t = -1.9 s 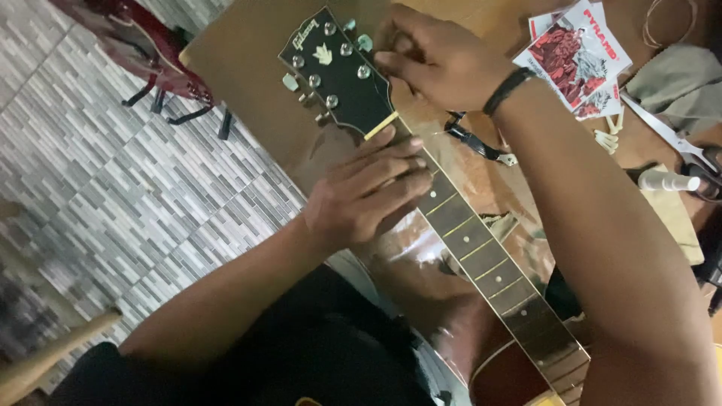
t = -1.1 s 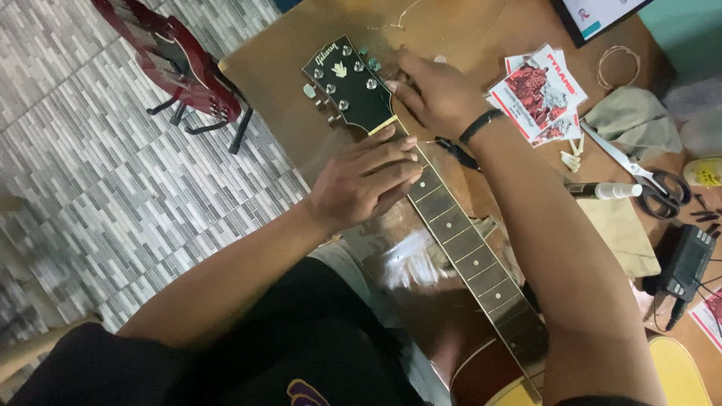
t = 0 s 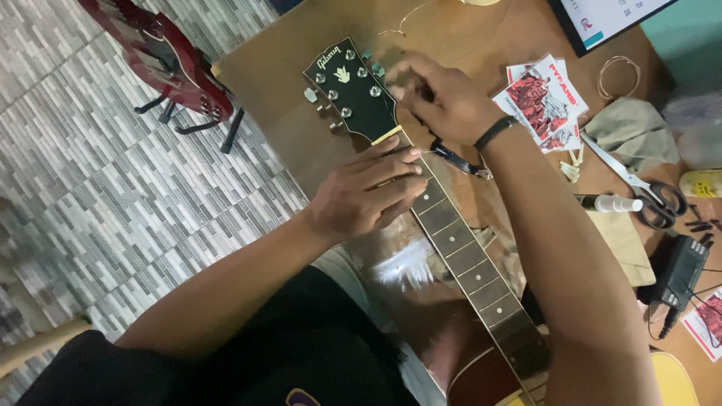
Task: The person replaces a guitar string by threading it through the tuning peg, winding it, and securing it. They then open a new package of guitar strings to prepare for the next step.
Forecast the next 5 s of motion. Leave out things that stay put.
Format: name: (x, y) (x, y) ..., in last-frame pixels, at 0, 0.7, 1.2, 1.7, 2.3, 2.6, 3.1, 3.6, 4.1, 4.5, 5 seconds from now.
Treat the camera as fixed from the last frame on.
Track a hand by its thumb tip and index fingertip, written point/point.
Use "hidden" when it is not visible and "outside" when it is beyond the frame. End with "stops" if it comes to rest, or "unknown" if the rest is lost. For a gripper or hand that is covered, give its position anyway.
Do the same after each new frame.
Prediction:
acoustic guitar with black headstock: (455, 242) (451, 236) (444, 234) (431, 222) (429, 218) (421, 213) (419, 212) (420, 210) stops
thin metal guitar string: (422, 156) (417, 150) (396, 113) (388, 99) (379, 106) (373, 103) (362, 96) (371, 91) (373, 95) (368, 97) (381, 89)
left hand: (423, 189)/(423, 188) (424, 189)/(425, 185) (416, 187)/(422, 187) (404, 208)/(408, 184) (372, 116)/(369, 106) (366, 110)/(362, 103) (357, 101)/(348, 105) (357, 96)/(346, 103) (359, 94)/(355, 88) (360, 99)/(362, 85) (361, 91)/(360, 85)
right hand: (399, 93)/(391, 80) (388, 80)/(396, 88) (374, 112)/(395, 103) (388, 102)/(392, 102) (390, 111)/(386, 108) (385, 110)/(384, 112) (371, 98)/(374, 96) (385, 92)/(381, 92) (399, 116)/(396, 116) (379, 108)/(373, 108) (399, 100)/(390, 94)

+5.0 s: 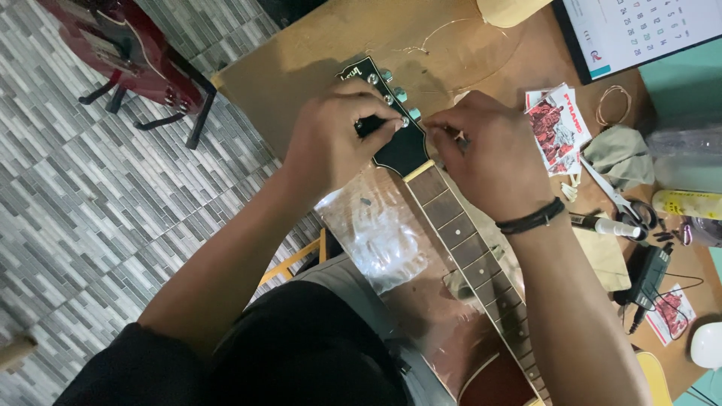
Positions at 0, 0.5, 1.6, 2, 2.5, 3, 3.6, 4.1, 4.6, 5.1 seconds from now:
acoustic guitar with black headstock: (467, 247) (469, 247) (465, 249) (466, 247) (467, 248) (467, 249) (457, 252) (454, 239) (455, 244) (457, 247)
thin metal guitar string: (420, 122) (414, 111) (403, 115) (413, 116) (408, 128) (409, 131) (387, 126) (393, 114) (402, 114) (404, 137)
left hand: (401, 124)/(399, 118) (400, 123)/(401, 120) (395, 127)/(395, 123) (394, 124)/(395, 121) (394, 124)/(395, 122) (399, 120)/(400, 119) (375, 147)/(380, 100) (377, 140)/(363, 97) (380, 148)/(377, 116) (373, 140)/(392, 120)
right hand: (436, 133)/(426, 126) (427, 112)/(425, 107) (411, 111)/(411, 109) (425, 118)/(427, 117) (421, 137)/(424, 134) (422, 138)/(420, 133) (397, 129)/(400, 126) (394, 109)/(398, 125) (404, 114)/(409, 120) (414, 138)/(419, 138)

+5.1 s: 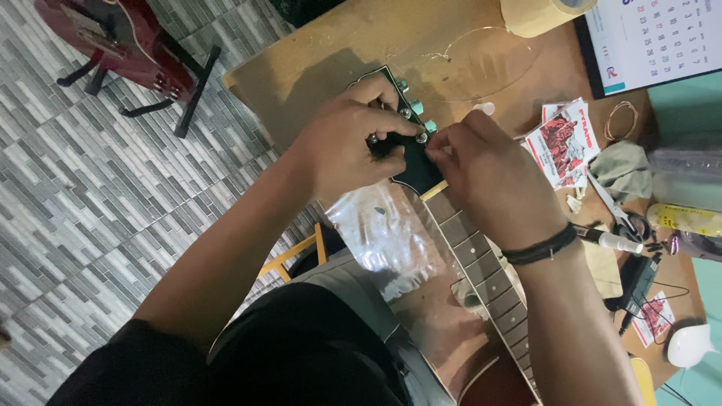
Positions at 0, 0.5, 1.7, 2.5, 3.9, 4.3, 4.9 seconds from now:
acoustic guitar with black headstock: (481, 265) (478, 267) (476, 262) (479, 261) (467, 254) (469, 251) (478, 257)
thin metal guitar string: (428, 149) (418, 146) (416, 134) (428, 139) (407, 129) (415, 125) (433, 127)
left hand: (397, 151)/(417, 131) (414, 154)/(413, 145) (413, 147)/(408, 136) (419, 145)/(417, 132) (386, 141)/(386, 112) (410, 154)/(408, 128) (415, 153)/(422, 128)
right hand: (438, 150)/(441, 150) (433, 155)/(427, 156) (421, 130)/(424, 134) (436, 142)/(435, 141) (411, 129)/(415, 138) (424, 127)/(414, 135) (440, 125)/(444, 134)

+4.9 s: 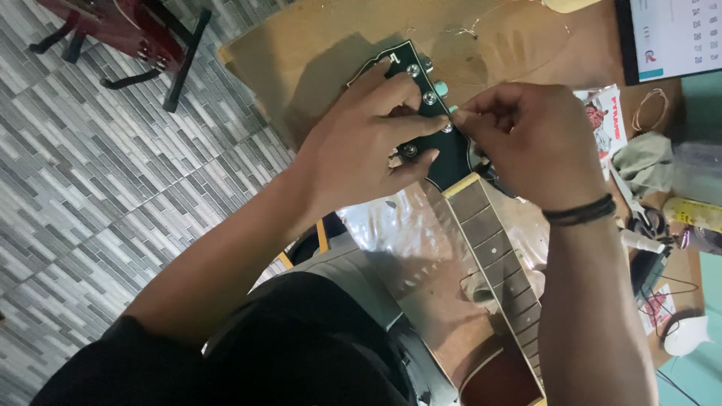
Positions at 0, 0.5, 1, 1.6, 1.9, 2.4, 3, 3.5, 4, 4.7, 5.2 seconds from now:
acoustic guitar with black headstock: (501, 265) (502, 271) (498, 271) (494, 271) stops
thin metal guitar string: (455, 117) (451, 143) (444, 142) (445, 124) (437, 125) (423, 127) (428, 122) (440, 126) (436, 145) (438, 157) (430, 148)
left hand: (435, 148)/(443, 119) (435, 148)/(444, 115) (434, 141)/(443, 131) (435, 140)/(434, 131) (435, 144)/(428, 135) (433, 153)/(419, 133) (429, 176)/(421, 134) (423, 169)/(434, 136) (426, 159)/(436, 129) (430, 163)/(426, 154) (424, 152)/(419, 149)
right hand: (462, 115)/(466, 124) (460, 151)/(461, 148) (452, 148)/(452, 148) (454, 124)/(463, 132) (447, 125)/(453, 132) (427, 127)/(432, 135) (429, 126)/(424, 124) (438, 131)/(462, 100) (448, 161)/(439, 149) (456, 171)/(447, 164) (438, 154)/(437, 152)

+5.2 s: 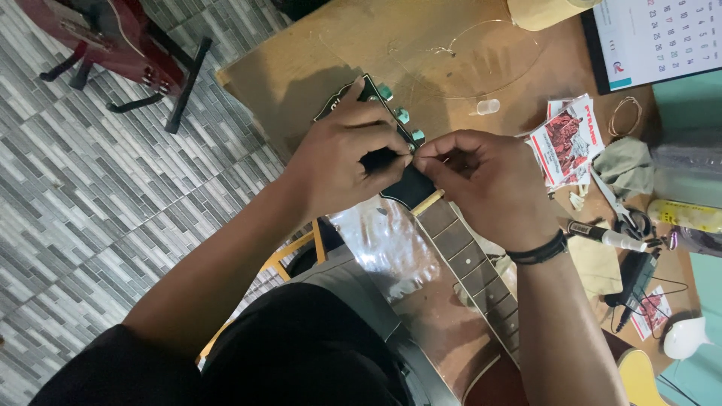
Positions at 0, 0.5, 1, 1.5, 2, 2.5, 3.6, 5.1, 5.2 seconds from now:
acoustic guitar with black headstock: (477, 274) (475, 274) (474, 272) (473, 272) (469, 279) (467, 279) (497, 300) (490, 283) (493, 284)
thin metal guitar string: (414, 156) (409, 147) (410, 140) (415, 145) (424, 161) (440, 192) (479, 162) (447, 182) (450, 183)
left hand: (408, 159)/(404, 157) (404, 155)/(398, 152) (401, 147)/(390, 147) (405, 145)/(393, 148) (402, 149)/(406, 145) (407, 149)/(411, 140) (413, 219)/(453, 209) (436, 205)/(455, 199) (448, 260)/(453, 198)
right hand: (422, 161)/(422, 160) (420, 152)/(418, 152) (423, 146)/(414, 145) (427, 154)/(421, 146) (439, 176)/(430, 168) (462, 213)/(449, 200) (485, 157)/(501, 171) (417, 109)/(446, 140) (418, 109)/(426, 126)

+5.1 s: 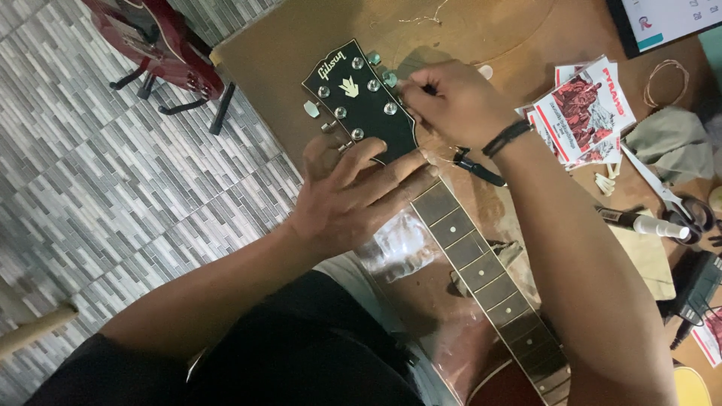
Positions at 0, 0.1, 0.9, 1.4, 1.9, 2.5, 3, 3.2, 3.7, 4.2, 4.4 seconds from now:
acoustic guitar with black headstock: (476, 265) (475, 264) (475, 267) (477, 262) (460, 243) stops
thin metal guitar string: (423, 152) (422, 151) (409, 110) (411, 102) (411, 105) (405, 107) (404, 98) (402, 101) (399, 92) stops
left hand: (416, 179)/(429, 168) (420, 233)/(427, 167) (394, 169)/(430, 169) (415, 208)/(435, 170) (396, 112)/(400, 99) (380, 103)/(372, 107) (385, 81)/(378, 88) (387, 87)/(380, 86) (393, 87)/(387, 84) (384, 91)/(380, 87) (401, 102)/(383, 103)
right hand: (400, 82)/(431, 114) (396, 80)/(410, 99) (414, 111)/(408, 106) (418, 99)/(414, 104) (419, 97)/(422, 110) (418, 109)/(419, 113) (418, 101)/(418, 101) (418, 105)/(418, 107) (414, 94)/(413, 92) (404, 87)/(423, 80) (402, 81)/(422, 84)

